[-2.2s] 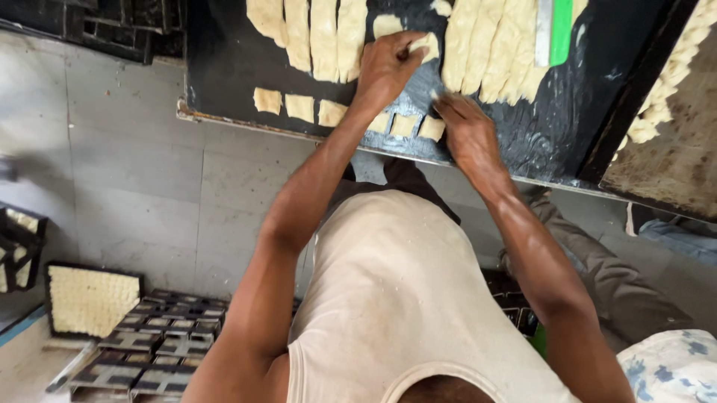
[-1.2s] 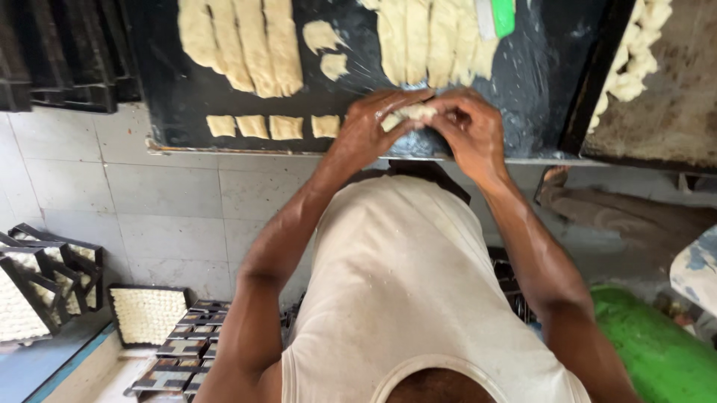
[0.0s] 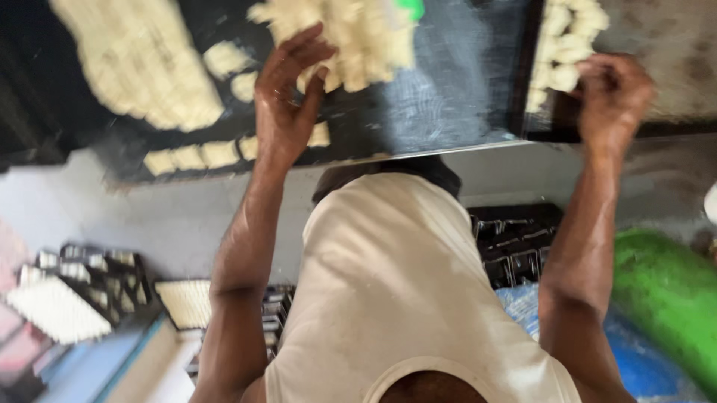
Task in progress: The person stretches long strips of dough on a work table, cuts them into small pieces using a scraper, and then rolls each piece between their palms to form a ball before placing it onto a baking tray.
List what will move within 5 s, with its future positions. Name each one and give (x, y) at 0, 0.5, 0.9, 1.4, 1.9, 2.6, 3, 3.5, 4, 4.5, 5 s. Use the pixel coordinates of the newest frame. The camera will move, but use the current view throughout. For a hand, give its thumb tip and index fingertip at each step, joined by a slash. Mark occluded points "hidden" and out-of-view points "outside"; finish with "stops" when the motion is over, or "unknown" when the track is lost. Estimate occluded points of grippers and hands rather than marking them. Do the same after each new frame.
small dough piece: (319, 134) (275, 128) (209, 138) (282, 137) (275, 143) (348, 136) (425, 124) (542, 98) hidden hidden hidden
small dough piece: (249, 148) (249, 148) (249, 148) (249, 148) (249, 148) (249, 148) (249, 148) (237, 140) (224, 133) (207, 48) (283, 113)
left hand: (328, 74)/(335, 59) (235, 138)/(234, 123) (164, 174)/(161, 153) (237, 178)/(237, 140) (232, 175)/(240, 156) (318, 148)/(323, 129) (403, 148)/(420, 131) (239, 112)/(246, 94) (194, 155)/(195, 144) (149, 78)/(135, 55) (233, 126)/(233, 100)
right hand: (599, 66)/(594, 63) (242, 96)/(232, 83) (184, 103)/(177, 96) (233, 171)/(228, 144) (233, 178)/(227, 171) (322, 160)/(314, 133) (430, 140)/(438, 128) (550, 90)/(560, 88) (298, 145)/(290, 138) (201, 94)/(183, 85) (259, 140)/(250, 117)

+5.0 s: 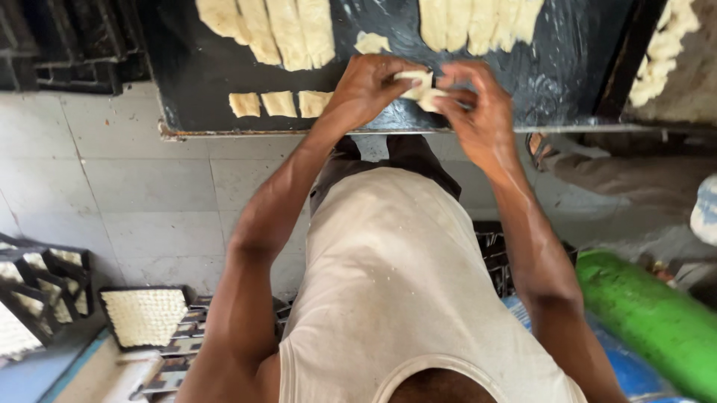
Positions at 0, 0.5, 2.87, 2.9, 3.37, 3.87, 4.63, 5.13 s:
small dough piece: (417, 85) (448, 102) hidden hidden hidden hidden hidden hidden
small dough piece: (315, 104) (315, 104) (324, 83) (324, 81) (362, 98) (394, 90) (520, 76) hidden
left hand: (412, 80)/(417, 55) (452, 97)/(468, 79) (314, 93)/(313, 70) (315, 91)/(314, 70) (361, 107)/(373, 83) (398, 104)/(399, 70) (549, 60)/(558, 49) outside
right hand: (442, 96)/(447, 71) (457, 112)/(470, 94) unknown

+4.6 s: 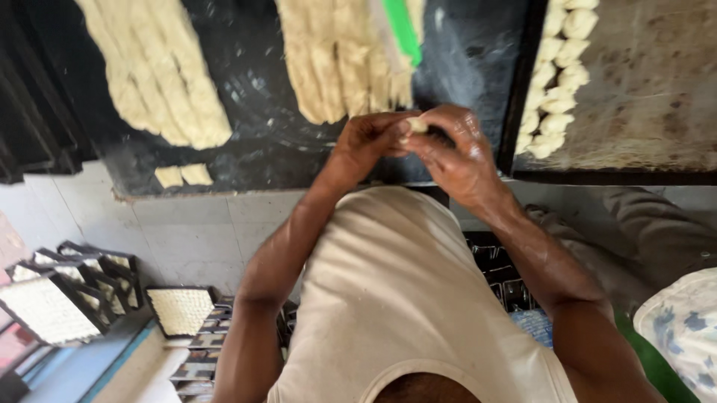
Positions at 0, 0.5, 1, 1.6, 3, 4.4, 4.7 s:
small dough piece: (196, 175) (196, 175) (196, 175) (74, 174) (319, 119) outside hidden
small dough piece: (169, 177) (169, 177) (169, 177) (59, 181) hidden hidden hidden
left hand: (404, 127)/(419, 112) (237, 96)/(246, 84) (84, 161)/(68, 147) (45, 196)/(30, 175) (273, 169)/(276, 153) (180, 154)/(173, 138) (179, 225)/(173, 208)

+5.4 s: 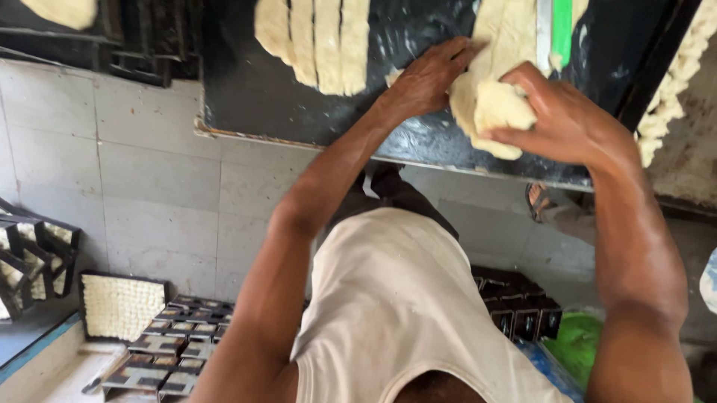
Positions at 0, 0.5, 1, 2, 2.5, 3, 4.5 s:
green-handled dough scraper: (555, 34) (555, 34) (555, 34) hidden hidden hidden (462, 100)
long dough strip: (493, 112) (445, 150) (431, 150) (456, 152) (448, 142) (440, 134) (469, 151)
left hand: (463, 102)/(481, 49) (389, 174)/(379, 113) (502, 177)/(520, 139) (330, 169)/(333, 138) (306, 151)/(305, 113) (313, 153)/(313, 107) (278, 171)/(291, 156)
right hand: (496, 138)/(507, 93) (545, 181)/(542, 153) (546, 182)/(560, 152) (332, 206)/(364, 147) (327, 154)/(322, 110) (569, 16)/(569, 26) (447, 110)/(459, 85)

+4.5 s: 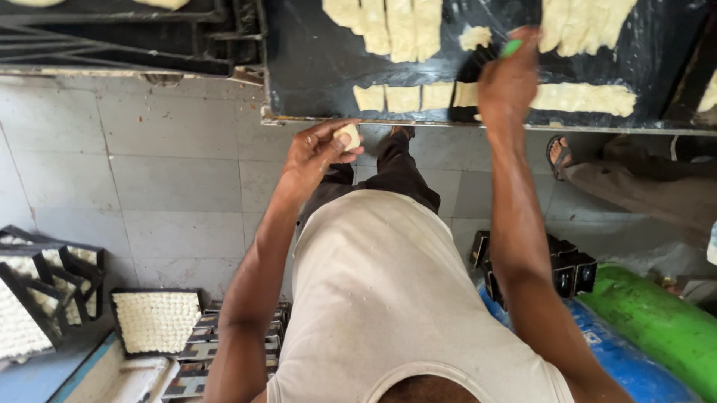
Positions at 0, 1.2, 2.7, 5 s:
green-handled dough scraper: (506, 50) (674, 35) outside outside
small dough piece: (347, 138) (477, 98) (539, 59) outside
left hand: (347, 134)/(354, 120) (479, 95)/(470, 86) (526, 79)/(531, 36) (601, 85)/(614, 65)
right hand: (499, 59)/(520, 29) (667, 40)/(705, 13) (540, 64)/(546, 39) outside

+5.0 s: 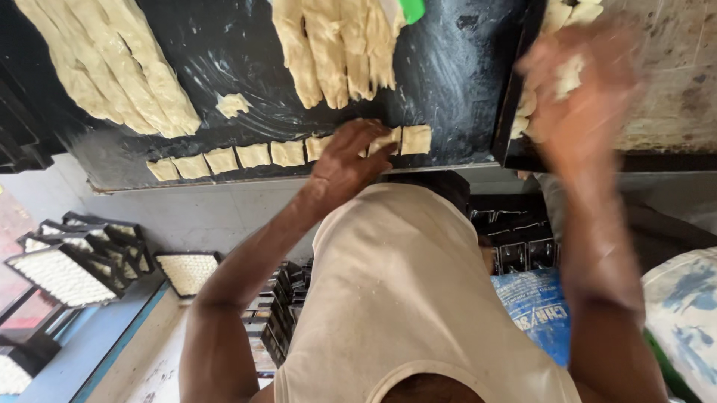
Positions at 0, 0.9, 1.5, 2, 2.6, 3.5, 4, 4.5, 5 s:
small dough piece: (384, 142) (217, 36) (210, 146) (242, 150) (424, 113) hidden hidden hidden hidden
small dough piece: hidden hidden hidden hidden hidden (345, 141) (296, 142) (245, 155) (288, 155)
left hand: (387, 163)/(393, 144) (218, 36)/(202, 28) (214, 149)/(222, 128) (253, 159)/(246, 135) (412, 109)/(427, 85) (340, 156)/(345, 142) (303, 162)/(299, 142) (234, 152)/(238, 127) (275, 152)/(286, 131)
right hand: (565, 37)/(547, 26) (262, 112)/(245, 98) (224, 157)/(209, 154) (254, 151)/(244, 141) (426, 139)/(422, 117) outside (199, 55)/(194, 40) (259, 155)/(241, 126) (280, 169)/(262, 158)

